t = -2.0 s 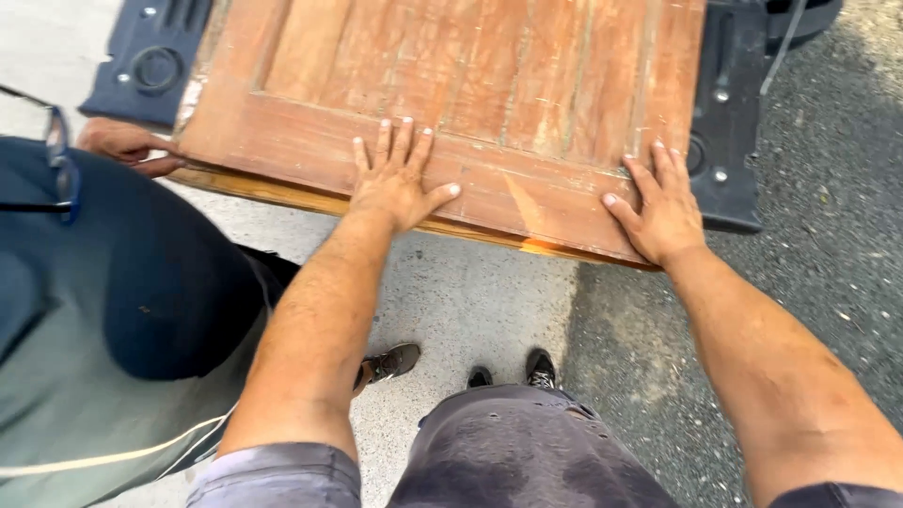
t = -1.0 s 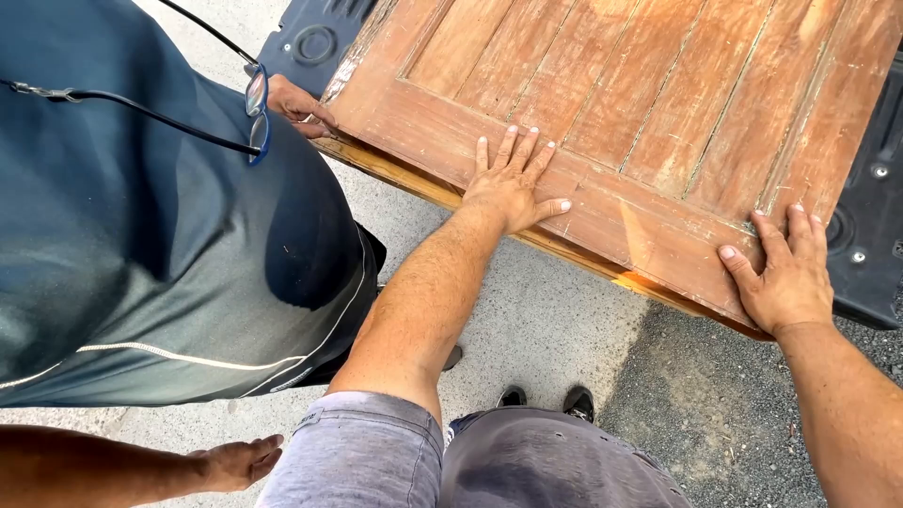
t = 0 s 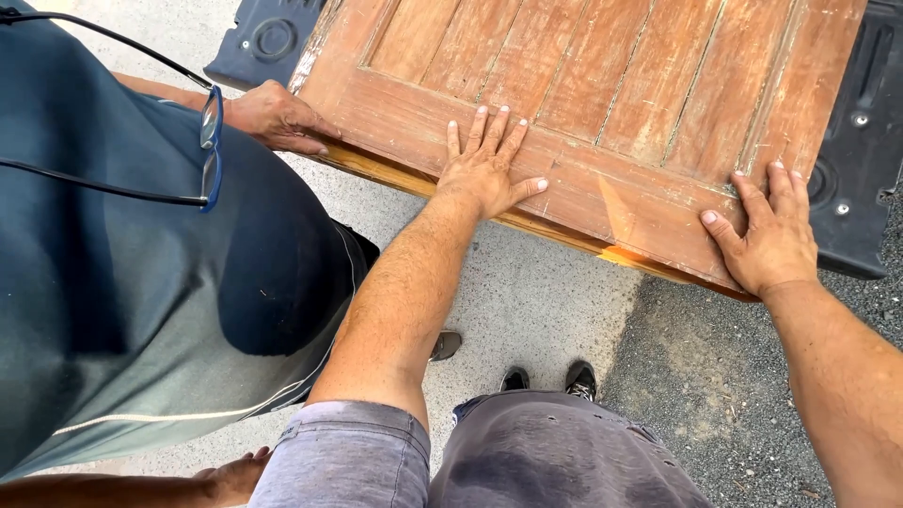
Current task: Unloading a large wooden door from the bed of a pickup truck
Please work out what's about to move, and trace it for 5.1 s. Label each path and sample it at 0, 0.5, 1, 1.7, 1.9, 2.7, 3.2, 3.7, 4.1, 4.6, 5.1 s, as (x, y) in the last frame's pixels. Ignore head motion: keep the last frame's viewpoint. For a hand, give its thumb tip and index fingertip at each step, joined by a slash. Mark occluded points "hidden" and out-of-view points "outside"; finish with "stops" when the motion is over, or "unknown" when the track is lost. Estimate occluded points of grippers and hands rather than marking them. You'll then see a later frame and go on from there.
left hand: (548, 182)/(524, 120) (549, 180)/(523, 120) (547, 183)/(521, 121) (547, 182)/(521, 120) (546, 184)/(520, 122) (546, 184)/(520, 123) (548, 182)/(522, 121) (548, 182)/(522, 122) (546, 184)/(520, 124) (548, 182)/(522, 124) (609, 299)/(599, 279)

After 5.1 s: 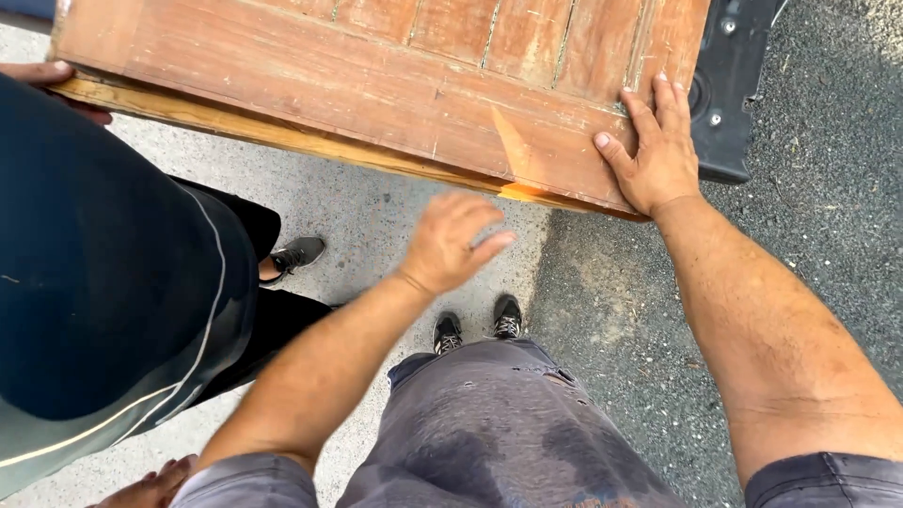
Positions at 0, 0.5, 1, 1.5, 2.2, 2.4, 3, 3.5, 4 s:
left hand: (514, 242)/(502, 220) (518, 207)/(519, 210) (516, 205)/(518, 208) (520, 204)/(524, 206) (530, 200)/(535, 205) (530, 199)/(533, 208) (303, 164)/(335, 157) (266, 148)/(290, 142) (261, 145)/(283, 153)

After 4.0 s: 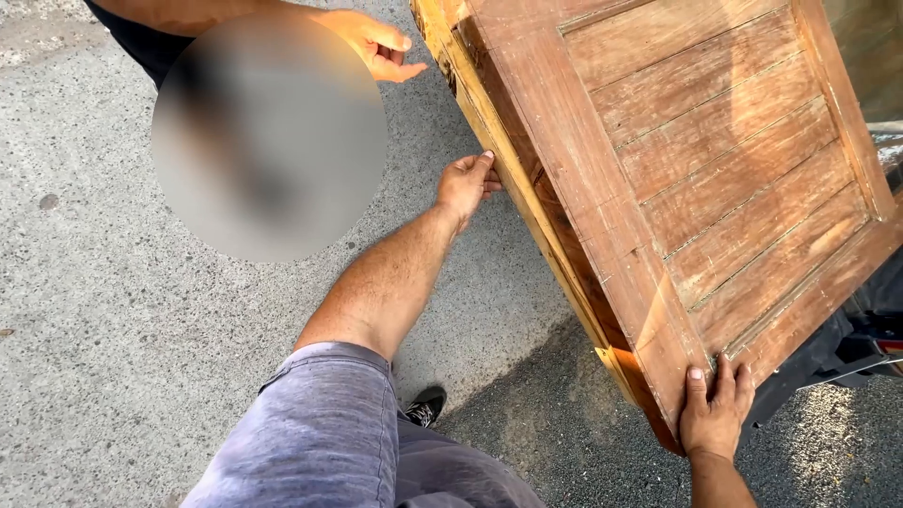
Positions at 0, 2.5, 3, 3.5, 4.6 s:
right hand: (696, 371)/(723, 356) (723, 375)/(743, 359) (726, 377)/(746, 360) (712, 367)/(735, 351) (694, 370)/(721, 355)

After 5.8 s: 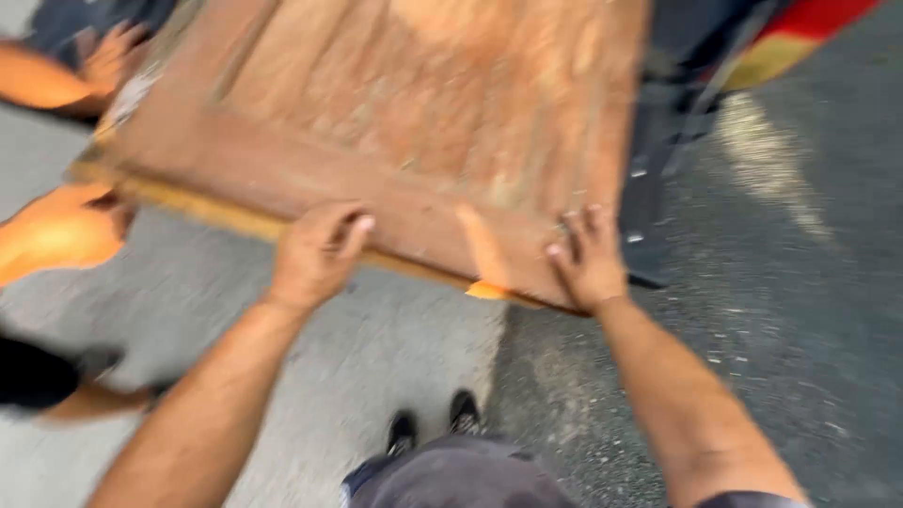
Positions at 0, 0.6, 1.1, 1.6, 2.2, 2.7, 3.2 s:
right hand: (551, 249)/(566, 215) (565, 243)/(581, 209) (565, 246)/(584, 210) (551, 253)/(566, 220) stops

